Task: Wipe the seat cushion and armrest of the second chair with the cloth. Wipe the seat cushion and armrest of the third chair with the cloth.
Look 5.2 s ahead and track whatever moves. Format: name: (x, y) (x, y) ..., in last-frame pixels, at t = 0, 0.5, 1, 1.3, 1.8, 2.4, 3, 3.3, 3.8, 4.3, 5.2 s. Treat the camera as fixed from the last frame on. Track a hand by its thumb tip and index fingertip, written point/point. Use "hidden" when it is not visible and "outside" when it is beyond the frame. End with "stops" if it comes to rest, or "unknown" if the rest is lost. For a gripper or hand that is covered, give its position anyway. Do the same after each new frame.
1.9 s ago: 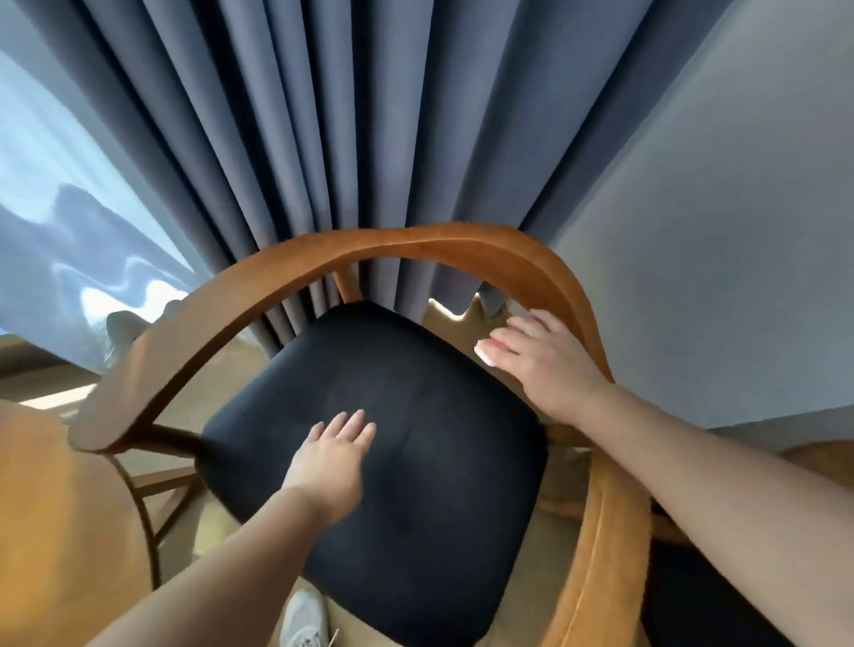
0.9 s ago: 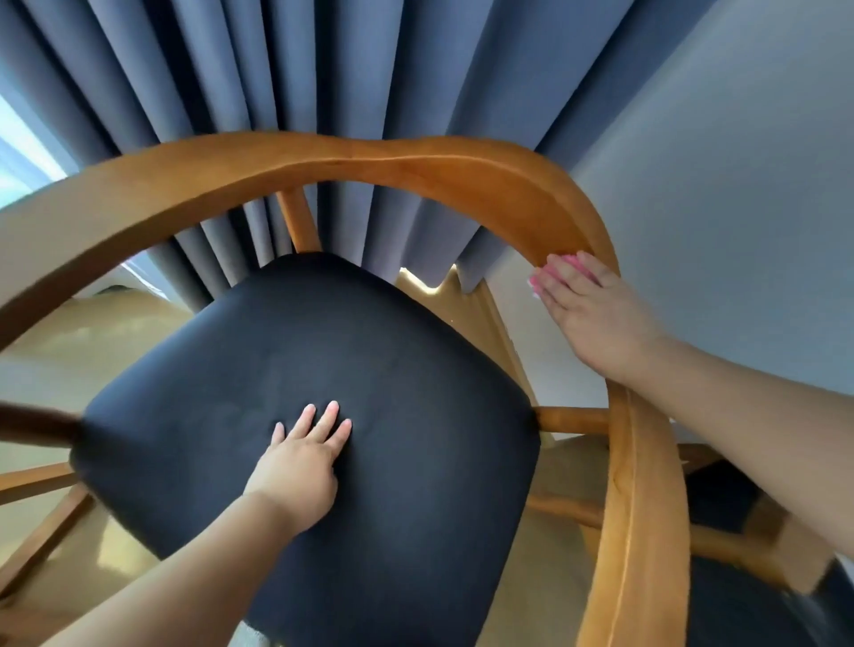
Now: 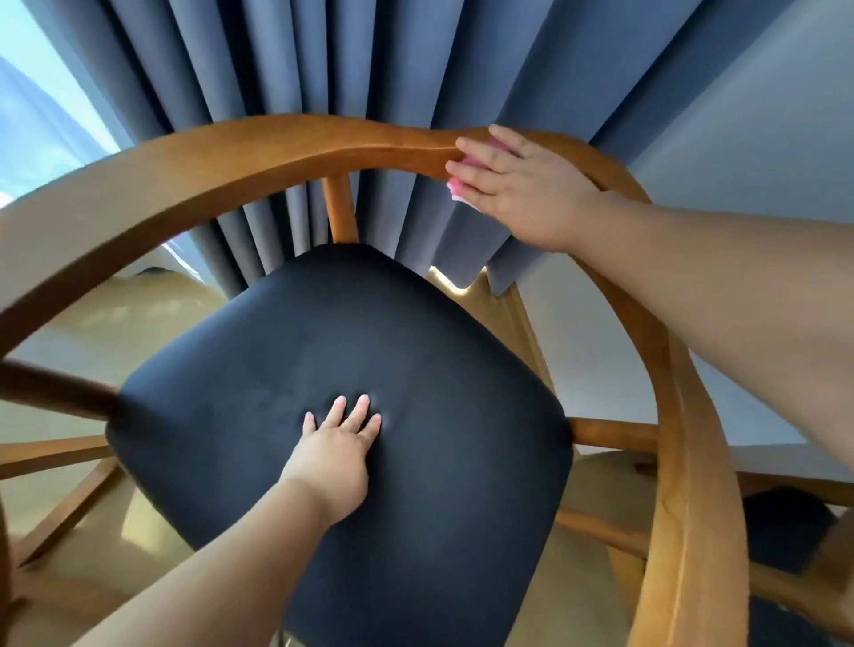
pink cleaning cloth: (474, 176) (585, 262) (608, 395) (710, 431) hidden hidden hidden outside outside outside (745, 617)
left hand: (350, 459)/(376, 405) (354, 456)/(372, 407) (364, 447)/(385, 399) (568, 422)/(567, 335) unknown
right hand: (509, 200)/(454, 179) (591, 309)/(562, 279) (648, 415)/(581, 367) (734, 444)/(684, 350) unknown

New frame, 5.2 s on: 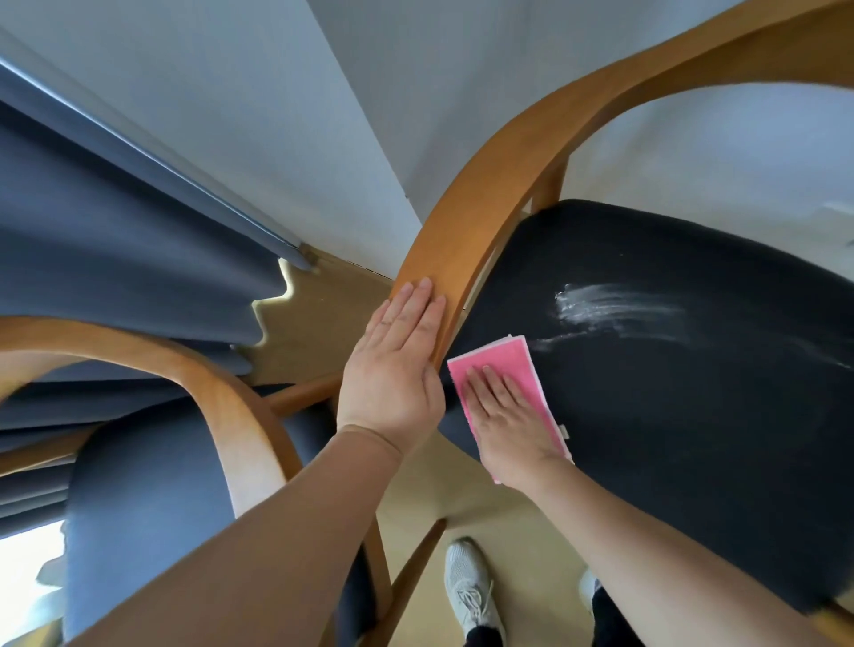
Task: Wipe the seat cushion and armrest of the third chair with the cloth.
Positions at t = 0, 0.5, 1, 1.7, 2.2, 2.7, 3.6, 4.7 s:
pink cleaning cloth: (510, 398) (489, 370) (508, 427) (514, 329) (554, 430) (522, 293) (585, 430) (567, 253)
left hand: (427, 345)/(439, 298) (420, 343)/(436, 300) (427, 346)/(438, 299) (428, 348)/(439, 296) (441, 350)/(450, 295) (438, 350)/(449, 296) (469, 326)/(481, 259) (518, 236)/(540, 155)
right hand: (483, 433)/(467, 374) (437, 391)/(435, 348) (476, 453)/(468, 407) (474, 336)/(480, 294) (520, 442)/(525, 404) (476, 299)/(482, 269) (549, 438)/(560, 400) (520, 247)/(527, 216)

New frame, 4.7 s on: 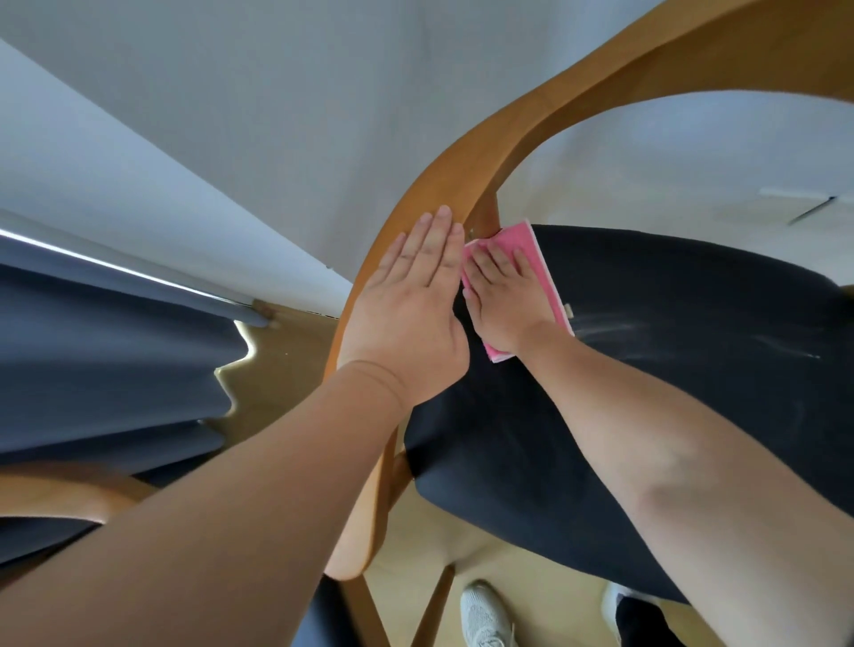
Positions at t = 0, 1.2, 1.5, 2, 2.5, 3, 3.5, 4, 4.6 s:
pink cleaning cloth: (516, 283) (533, 274) (588, 258) (595, 320) (614, 414) (647, 274) (660, 442) (663, 447) (697, 307)
left hand: (450, 296)/(456, 208) (452, 299)/(451, 220) (452, 298)/(450, 218) (461, 296)/(457, 211) (484, 341)/(495, 318) (482, 340)/(470, 348) (484, 337)/(473, 334) (543, 448)/(573, 397) (546, 463)/(573, 402)
right hand: (467, 286)/(470, 250) (484, 272)/(486, 238) (537, 237)/(546, 214) (550, 314)/(570, 275) (575, 402)/(588, 360) (607, 244)/(614, 217) (621, 433)/(639, 395) (622, 431)/(636, 384) (659, 292)/(669, 250)

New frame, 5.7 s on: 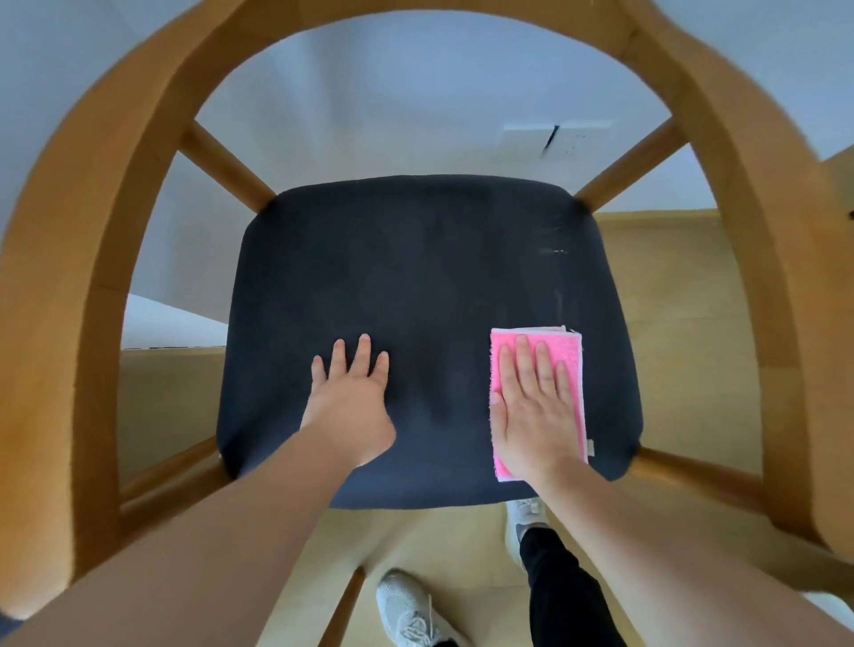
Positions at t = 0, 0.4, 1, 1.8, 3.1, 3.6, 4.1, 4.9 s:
pink cleaning cloth: (538, 400) (542, 362) (517, 217) (604, 426) (416, 445) (332, 455) (338, 513) hidden
left hand: (371, 408)/(379, 345) (408, 398)/(436, 341) (407, 402)/(434, 345) (405, 401)/(437, 340) (228, 610)/(259, 534) outside/(184, 604) outside unknown
right hand: (502, 391)/(515, 352) (507, 342)/(517, 301) (483, 194)/(488, 174) (579, 419)/(600, 383) (369, 447)/(386, 395) (283, 481)/(278, 424) (338, 532)/(257, 503) unknown

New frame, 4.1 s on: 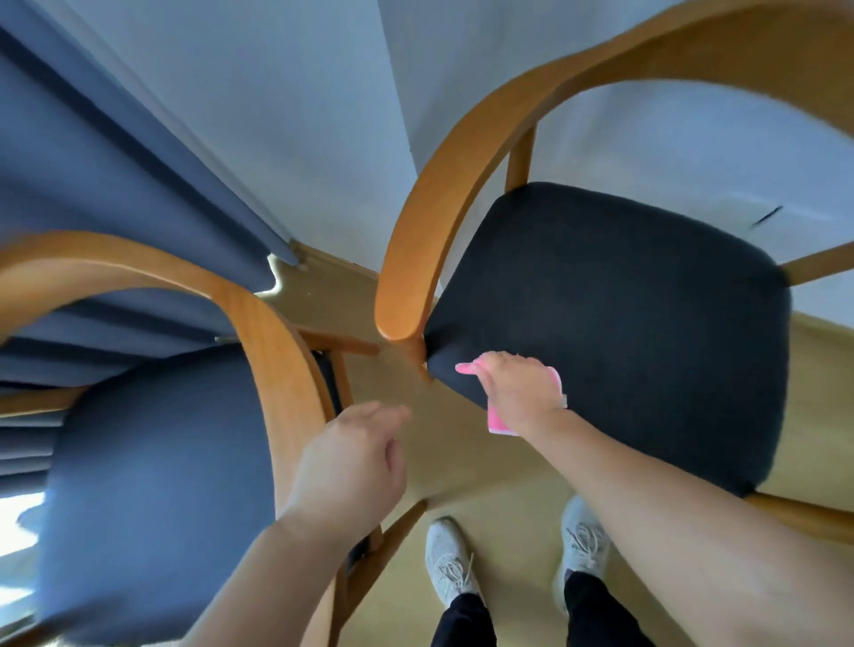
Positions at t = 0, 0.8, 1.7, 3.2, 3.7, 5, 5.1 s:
pink cleaning cloth: (514, 398) outside (390, 293) (395, 284) (433, 198) (495, 111) (522, 95)
left hand: (384, 439)/(409, 421) (817, 587)/(790, 534) (318, 272)/(322, 253) (334, 301)/(345, 289) (414, 256)/(415, 219) (443, 241)/(442, 189) (444, 241)/(442, 188)
right hand: (510, 409)/(460, 366) (844, 576)/(686, 418) (437, 263)/(422, 254) (400, 298)/(368, 274) (431, 198)/(412, 179) (485, 109)/(469, 90) (508, 89)/(497, 76)

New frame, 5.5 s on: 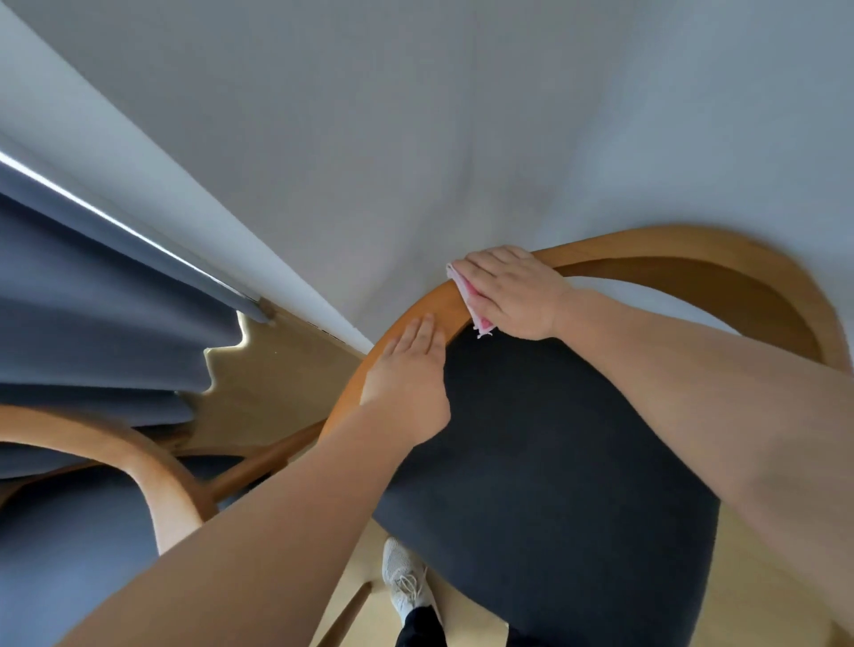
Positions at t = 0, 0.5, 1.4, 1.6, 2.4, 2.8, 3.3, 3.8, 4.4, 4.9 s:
pink cleaning cloth: (475, 296) (505, 279) (642, 243) (639, 243) (712, 251) (757, 270) (802, 328) (808, 357) (827, 404) outside
left hand: (436, 382)/(441, 309) (440, 373)/(456, 295) (445, 368)/(454, 295) (489, 343)/(505, 273) (577, 314)/(615, 235) (667, 307)/(730, 233) (667, 314)/(728, 234) (758, 352)/(851, 298) (755, 374)/(846, 317) (749, 373)/(844, 318)
right hand: (467, 290)/(456, 261) (499, 270)/(498, 255) (632, 258)/(636, 219) (634, 260)/(638, 218) (698, 268)/(721, 210) (734, 289)/(776, 224) (781, 339)/(832, 292) (787, 371)/(844, 325) (820, 423)/outside outside

